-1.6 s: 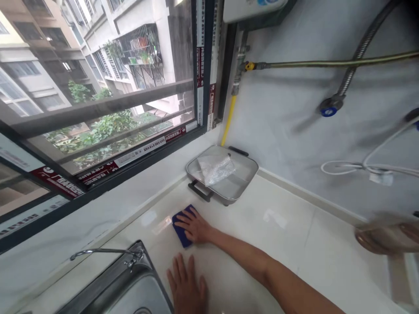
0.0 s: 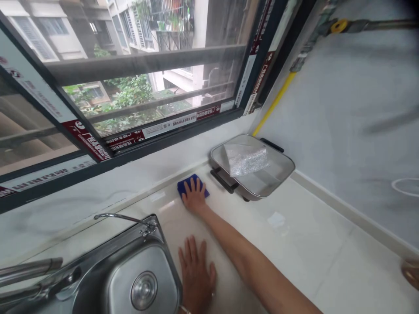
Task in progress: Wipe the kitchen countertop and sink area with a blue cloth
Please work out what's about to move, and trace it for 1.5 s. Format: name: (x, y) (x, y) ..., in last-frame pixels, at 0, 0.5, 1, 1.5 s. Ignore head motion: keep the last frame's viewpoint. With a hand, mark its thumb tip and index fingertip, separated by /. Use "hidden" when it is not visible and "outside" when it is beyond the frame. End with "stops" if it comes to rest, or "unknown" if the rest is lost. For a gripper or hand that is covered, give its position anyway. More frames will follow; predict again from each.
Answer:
blue cloth: (192, 188) (167, 208) (193, 253) outside
left hand: (209, 264)/(205, 243) (210, 266)/(204, 246) (214, 310)/(223, 308) (210, 271)/(208, 252)
right hand: (183, 195)/(185, 183) (161, 220)/(158, 206) (187, 269)/(179, 251) outside/(235, 310)

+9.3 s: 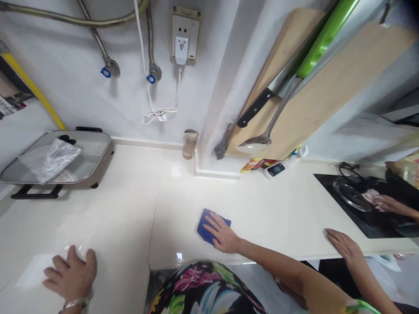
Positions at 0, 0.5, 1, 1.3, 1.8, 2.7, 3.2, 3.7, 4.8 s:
blue cloth: (213, 228) (190, 197) (172, 163) (166, 157) (166, 162) (166, 159) (134, 156) (127, 155) (113, 226)
right hand: (214, 241)/(203, 226) (187, 207)/(182, 194) (168, 170)/(166, 161) (163, 163)/(159, 156) (161, 166)/(164, 158) (160, 165)/(164, 156) (129, 163)/(132, 153) (119, 162)/(122, 152) (107, 245)/(105, 224)

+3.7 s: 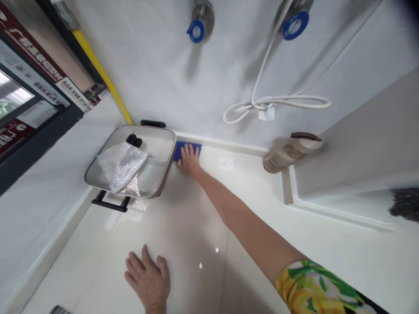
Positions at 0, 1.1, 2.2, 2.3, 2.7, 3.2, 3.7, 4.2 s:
blue cloth: (187, 153) (177, 254) (147, 291) (132, 292) (106, 280) (98, 299) outside outside
left hand: (157, 257)/(143, 248) (152, 268)/(143, 255) (170, 280)/(162, 259) (157, 281)/(148, 260) (130, 268)/(119, 250) (127, 277)/(109, 263) outside/(191, 311) outside/(214, 304)
right hand: (179, 161)/(182, 148) (172, 278)/(168, 248) (252, 299)/(241, 288) (252, 299)/(241, 288) (252, 301)/(241, 288) (252, 301)/(240, 281) stops

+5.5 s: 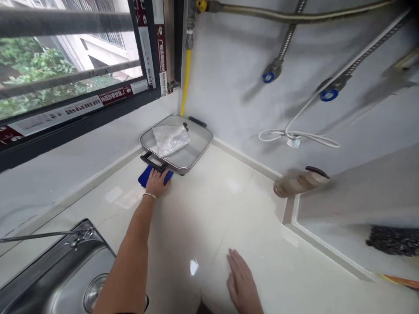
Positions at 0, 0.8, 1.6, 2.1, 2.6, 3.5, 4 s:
blue cloth: (155, 178) (152, 187) (145, 170) (140, 166) (108, 192) (160, 223) (190, 280)
left hand: (170, 180)/(169, 169) (165, 191)/(161, 179) (159, 175)/(155, 166) (152, 171)/(150, 161) (123, 194)/(119, 183) (178, 228)/(169, 211) (208, 291)/(202, 266)

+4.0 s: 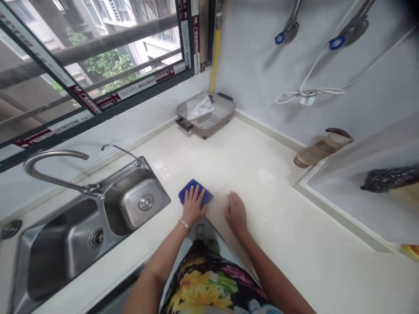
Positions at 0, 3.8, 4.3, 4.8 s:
blue cloth: (195, 195) (7, 273) (61, 254) (118, 234)
left hand: (206, 205)/(204, 190) (22, 258)/(12, 259) unknown

